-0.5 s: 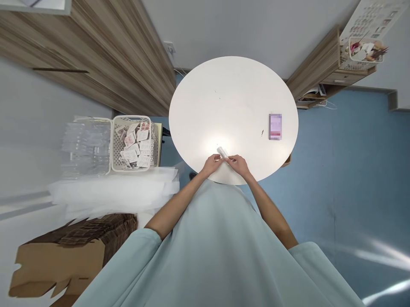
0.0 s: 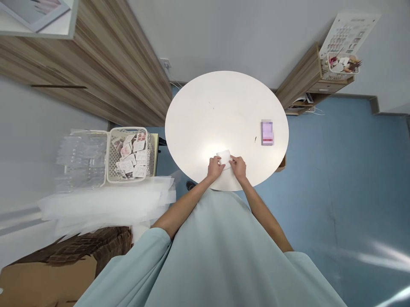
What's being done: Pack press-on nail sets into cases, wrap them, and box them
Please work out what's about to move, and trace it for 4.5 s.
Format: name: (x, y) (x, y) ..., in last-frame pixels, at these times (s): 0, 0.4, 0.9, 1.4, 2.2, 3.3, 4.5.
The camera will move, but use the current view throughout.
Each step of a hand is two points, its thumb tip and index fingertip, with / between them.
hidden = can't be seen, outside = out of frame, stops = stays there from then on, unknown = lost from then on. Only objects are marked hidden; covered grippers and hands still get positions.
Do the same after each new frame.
white foam-wrapped nail case: (224, 159) (197, 162) (193, 162) stops
brown cardboard mailer box: (48, 286) (48, 286) (48, 286) (48, 286) (47, 292) outside (231, 152)
left hand: (224, 165)/(221, 159) (196, 167)/(193, 162) (192, 168)/(189, 163) (175, 186)/(173, 177) (88, 286)/(94, 275) outside (228, 173)/(236, 169)
right hand: (232, 160)/(230, 156) (202, 168)/(201, 163) (198, 169)/(197, 162) (188, 186)/(187, 179) (97, 280)/(93, 273) (40, 305)/(53, 288) (252, 166)/(250, 167)

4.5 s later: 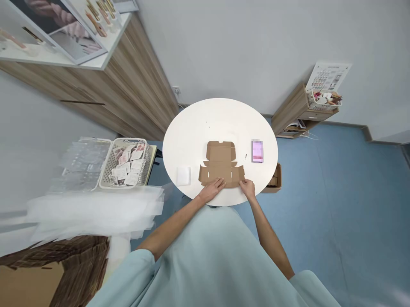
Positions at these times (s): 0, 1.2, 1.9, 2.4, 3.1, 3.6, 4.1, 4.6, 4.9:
right hand: (241, 182)/(239, 183) (221, 187)/(225, 165) (221, 185)/(225, 165) (220, 187)/(224, 165) (240, 178)/(241, 180) (228, 176)/(230, 176) stops

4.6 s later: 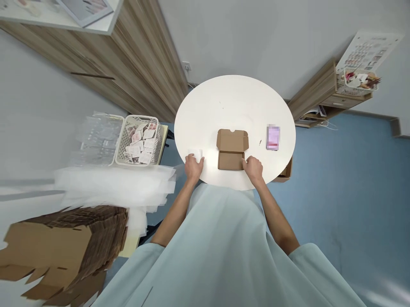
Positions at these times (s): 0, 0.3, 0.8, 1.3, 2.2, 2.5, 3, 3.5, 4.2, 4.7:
white foam-wrapped nail case: (195, 155) (196, 158) (215, 155) (234, 159) (232, 158) (233, 156) (233, 156) (233, 156) hidden hidden
brown cardboard mailer box: (232, 152) (231, 152) (233, 151) (232, 149) (232, 149) (233, 150) (232, 147) (232, 151) (232, 157) (231, 162)
left hand: (204, 158)/(197, 156) (197, 161)/(188, 162) (209, 156)/(207, 152) (227, 156)/(226, 149) (223, 159)/(226, 157) (223, 148)/(220, 141) (223, 138)/(216, 130) (222, 151)/(218, 138) (219, 168)/(220, 157) (218, 173)/(221, 166)
right hand: (244, 160)/(246, 163) (244, 161)/(245, 164) (243, 156)/(244, 150) (239, 158)/(240, 153) (236, 163)/(234, 161) (243, 146)/(246, 142) (243, 140)/(249, 134) (245, 155)/(248, 142) (244, 173)/(243, 162) (243, 175)/(239, 173)

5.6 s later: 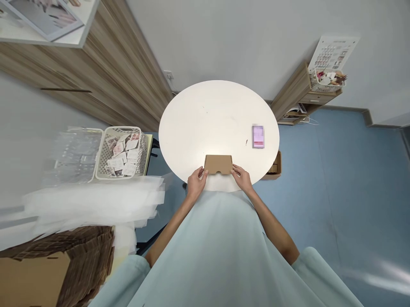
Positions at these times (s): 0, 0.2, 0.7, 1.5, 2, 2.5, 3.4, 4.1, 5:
brown cardboard mailer box: (218, 165) (219, 171) (219, 170) (218, 171) (223, 176) (235, 188) (290, 181) (295, 176) (274, 157)
left hand: (207, 171)/(205, 166) (205, 171)/(204, 168) (206, 173)/(206, 167) (208, 172)/(205, 167) (213, 183)/(209, 177) (225, 201)/(223, 195) (290, 187)/(283, 183) (294, 176)/(291, 175) (274, 163)/(271, 162)
right hand: (231, 170)/(229, 169) (232, 168)/(231, 172) (232, 171)/(230, 165) (231, 168)/(230, 164) (235, 182)/(235, 173) (252, 200)/(248, 190) (316, 190)/(311, 188) (320, 176)/(317, 179) (283, 155)/(285, 155)

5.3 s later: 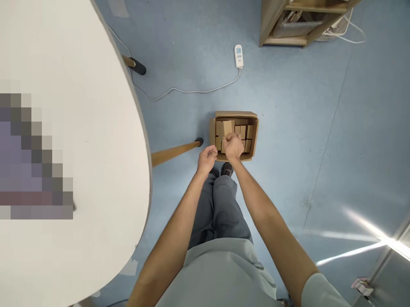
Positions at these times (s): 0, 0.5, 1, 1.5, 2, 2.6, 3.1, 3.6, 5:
brown cardboard mailer box: (228, 130) (220, 145) (224, 149) (224, 149) (224, 149) hidden hidden hidden hidden
left hand: (215, 152)/(216, 146) (213, 149)/(214, 145) (236, 188)/(235, 180) outside unknown
right hand: (225, 138)/(227, 139) (217, 139)/(218, 142) (238, 177)/(238, 176) outside unknown

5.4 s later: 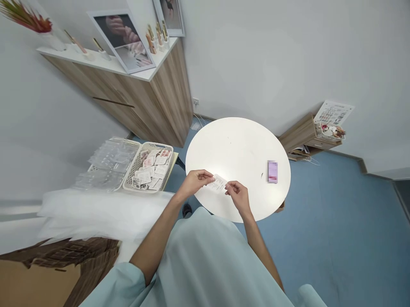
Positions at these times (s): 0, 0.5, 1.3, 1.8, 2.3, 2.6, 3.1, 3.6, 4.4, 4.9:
white card of dark press-on nails: (218, 183) (222, 181) (205, 187) (207, 183) (208, 183) (209, 187) (211, 186) (212, 187) (211, 191) (212, 188)
left hand: (217, 179)/(214, 178) (216, 177)/(214, 179) (197, 179)/(211, 173) (204, 177)/(209, 172) (202, 177)/(202, 176) (205, 181)/(204, 178) (204, 181)/(206, 186) (205, 187)/(207, 181) (210, 195)/(213, 182) (213, 195)/(210, 181)
right hand: (226, 184)/(225, 186) (232, 181)/(230, 185) (214, 191)/(214, 200) (204, 193)/(207, 194) (215, 186)/(216, 191) (217, 182)/(218, 183) (218, 187)/(217, 189) (218, 196)/(218, 194) (215, 197)/(217, 196) (217, 187)/(218, 191)

